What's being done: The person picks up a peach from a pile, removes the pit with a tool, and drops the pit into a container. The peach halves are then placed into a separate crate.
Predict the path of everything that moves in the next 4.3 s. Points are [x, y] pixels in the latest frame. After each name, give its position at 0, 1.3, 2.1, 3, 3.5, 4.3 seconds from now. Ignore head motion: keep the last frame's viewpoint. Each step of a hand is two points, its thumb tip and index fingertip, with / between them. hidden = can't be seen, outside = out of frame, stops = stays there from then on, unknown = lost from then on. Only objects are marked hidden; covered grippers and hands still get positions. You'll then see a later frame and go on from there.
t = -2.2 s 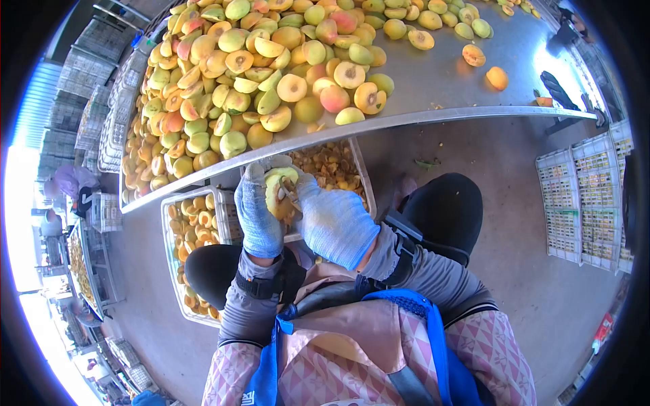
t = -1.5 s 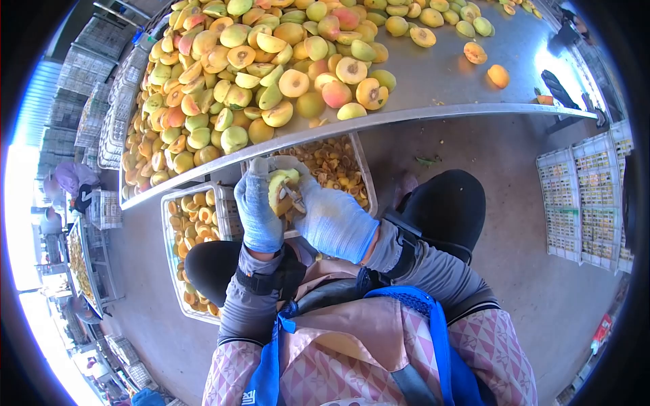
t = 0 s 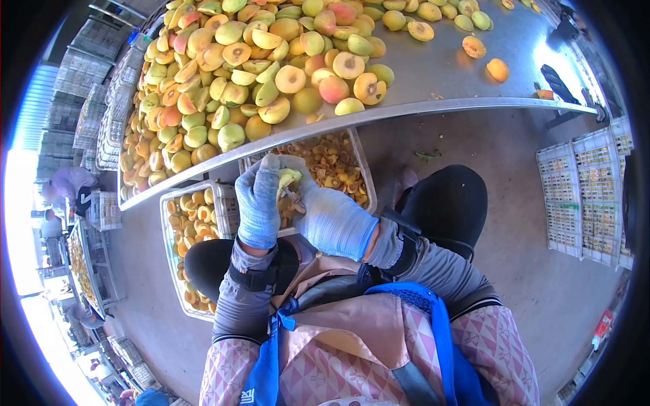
metal pitting tool with wooden handle: [292, 199] [290, 197] [289, 206] [290, 207] [291, 213] [298, 205]
green-yellow peach half: [286, 182] [282, 176] [285, 184] [287, 186] [286, 194] [256, 191]
left hand: [270, 156]/[298, 165] [268, 163]/[278, 156] [276, 170]/[286, 165] [275, 170]/[290, 170] [274, 179]/[286, 175] [221, 175]/[259, 165]
right hand: [295, 215]/[299, 199] [301, 212]/[306, 199] [292, 225]/[303, 205] [291, 225]/[298, 208] [289, 232]/[287, 210] [292, 216]/[297, 210]

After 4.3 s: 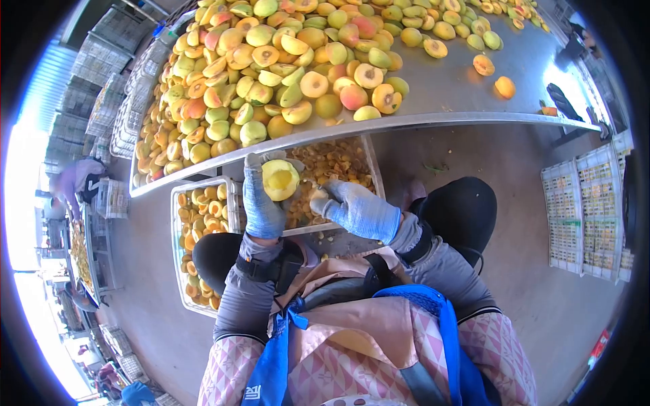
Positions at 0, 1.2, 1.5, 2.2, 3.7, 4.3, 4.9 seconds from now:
metal pitting tool with wooden handle: [318, 195] [336, 157] [354, 145] [314, 167] [313, 181] [316, 192] [339, 160]
yellow-orange peach half: [314, 84] [319, 83] [316, 97] [294, 157] [301, 160] [212, 190] hidden
left hand: [249, 160]/[283, 157] [317, 87]/[313, 67] [322, 97]/[314, 80] [269, 144]/[296, 137] [281, 148]/[298, 145] [195, 176]/[209, 172] [288, 105]/[278, 100]
right hand: [312, 204]/[316, 201] [337, 170]/[348, 162] [346, 154]/[353, 141] [312, 184]/[328, 170] [306, 191]/[319, 187] [320, 204]/[323, 189] [339, 175]/[351, 166]

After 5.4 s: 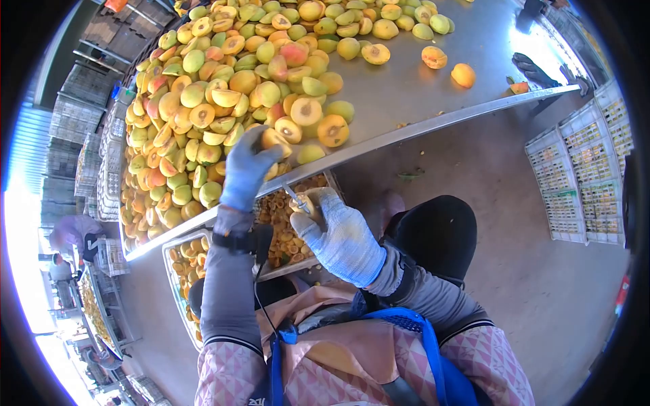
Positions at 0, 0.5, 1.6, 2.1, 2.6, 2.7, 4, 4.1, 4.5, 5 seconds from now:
metal pitting tool with wooden handle: [302, 204] [275, 222] [254, 249] [254, 248] [258, 257] [259, 258] [258, 255] [259, 258] [257, 258] [262, 268]
red-blushed peach half: [275, 143] [242, 225] [230, 244] [240, 242] [245, 248] [247, 249] [248, 246] [253, 246] [239, 248] [247, 250]
left hand: [277, 148]/[267, 131] [234, 222]/[233, 194] [217, 240]/[225, 224] [214, 247]/[233, 227] [217, 236]/[243, 228] [219, 233]/[247, 228] [219, 234]/[246, 233] [231, 233]/[249, 232] [213, 238]/[241, 232] [229, 239]/[247, 239]
right hand: [296, 220]/[308, 202] [263, 242]/[276, 224] [254, 267]/[266, 249] [250, 264]/[264, 252] [257, 274]/[266, 255] [260, 274]/[268, 254] [255, 280]/[251, 273] [257, 282]/[253, 274] [269, 278]/[269, 260] [266, 283]/[264, 267]

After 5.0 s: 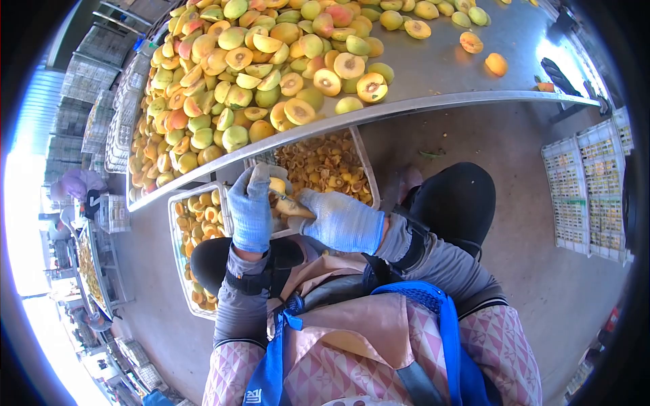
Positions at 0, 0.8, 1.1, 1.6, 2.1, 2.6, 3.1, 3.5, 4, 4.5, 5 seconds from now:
metal pitting tool with wooden handle: [290, 207] [296, 201] [298, 202] [318, 166] [362, 140] [323, 156] [300, 171] [298, 188] [302, 192] [298, 197] [295, 198]
red-blushed peach half: [276, 187] [264, 192] [196, 211] hidden hidden hidden hidden hidden hidden hidden hidden
pale yellow peach half: [349, 65] [349, 65] [349, 65] [349, 65] [344, 71] [295, 149] [289, 155] [287, 174] [293, 176] [287, 177] [285, 181]
left hand: [262, 168]/[279, 174] [233, 167]/[263, 167] [180, 204]/[190, 197] [277, 109]/[277, 95] [351, 78]/[339, 61] [269, 124]/[300, 115] [267, 145]/[291, 135] [262, 142]/[297, 150] [268, 141]/[304, 156] [267, 150]/[296, 163] [265, 148]/[295, 168]
right hand: [295, 224]/[293, 207] [298, 214]/[296, 209] [302, 213]/[309, 199] [317, 189]/[326, 164] [355, 155]/[365, 137] [315, 174]/[328, 157] [297, 193]/[312, 180] [298, 207]/[308, 184] [308, 207]/[310, 187] [299, 213]/[303, 190] [294, 218]/[291, 193]

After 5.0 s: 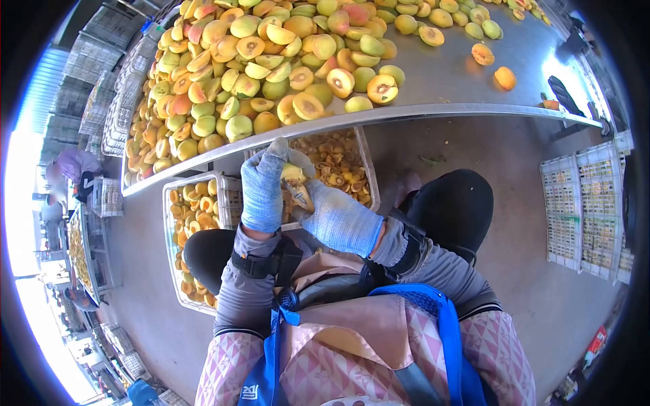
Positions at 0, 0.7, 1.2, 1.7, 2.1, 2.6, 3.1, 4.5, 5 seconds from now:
left hand: [276, 140]/[304, 163] [284, 145]/[304, 159] [292, 149]/[309, 169] [273, 147]/[300, 163] [291, 151]/[307, 162] [284, 153]/[301, 159] [292, 150]/[312, 163] [282, 154]/[291, 150] [276, 159]/[290, 157]
right hand: [298, 214]/[296, 188] [290, 220]/[286, 201] [294, 220]/[286, 209] [285, 221]/[278, 205] [291, 225]/[283, 213] [295, 225]/[293, 226] [295, 220]/[292, 213] [308, 208]/[311, 184] [299, 207]/[306, 191]

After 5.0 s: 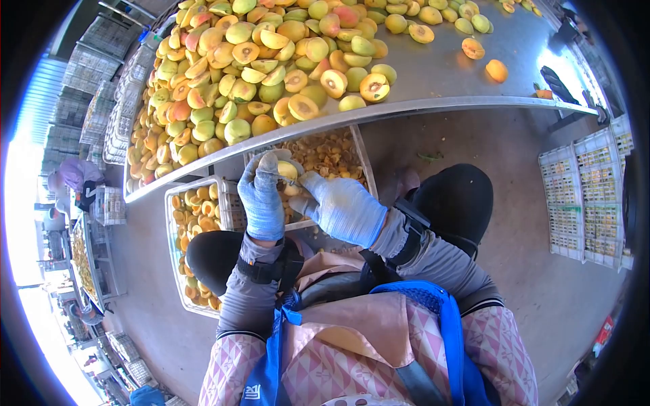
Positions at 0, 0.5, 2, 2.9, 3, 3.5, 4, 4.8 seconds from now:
metal pitting tool with wooden handle: [291, 187] [283, 192] [331, 135] [287, 181] [285, 178] [283, 184] [284, 188] [289, 189]
yellow-orange peach half: [303, 108] [303, 108] [299, 105] [263, 166] [261, 171] [268, 169] [274, 172] [283, 170]
left hand: [271, 156]/[285, 154] [252, 161]/[278, 160] [295, 113]/[283, 101] [236, 160]/[260, 140] [228, 162]/[258, 142] [240, 161]/[271, 146] [247, 156]/[280, 149] [258, 152]/[291, 156]
right hand: [296, 202]/[302, 187] [289, 206]/[298, 191] [326, 150]/[335, 132] [282, 193]/[297, 182] [280, 193]/[295, 183] [283, 205]/[297, 189] [284, 205]/[295, 189] [289, 205]/[296, 188]

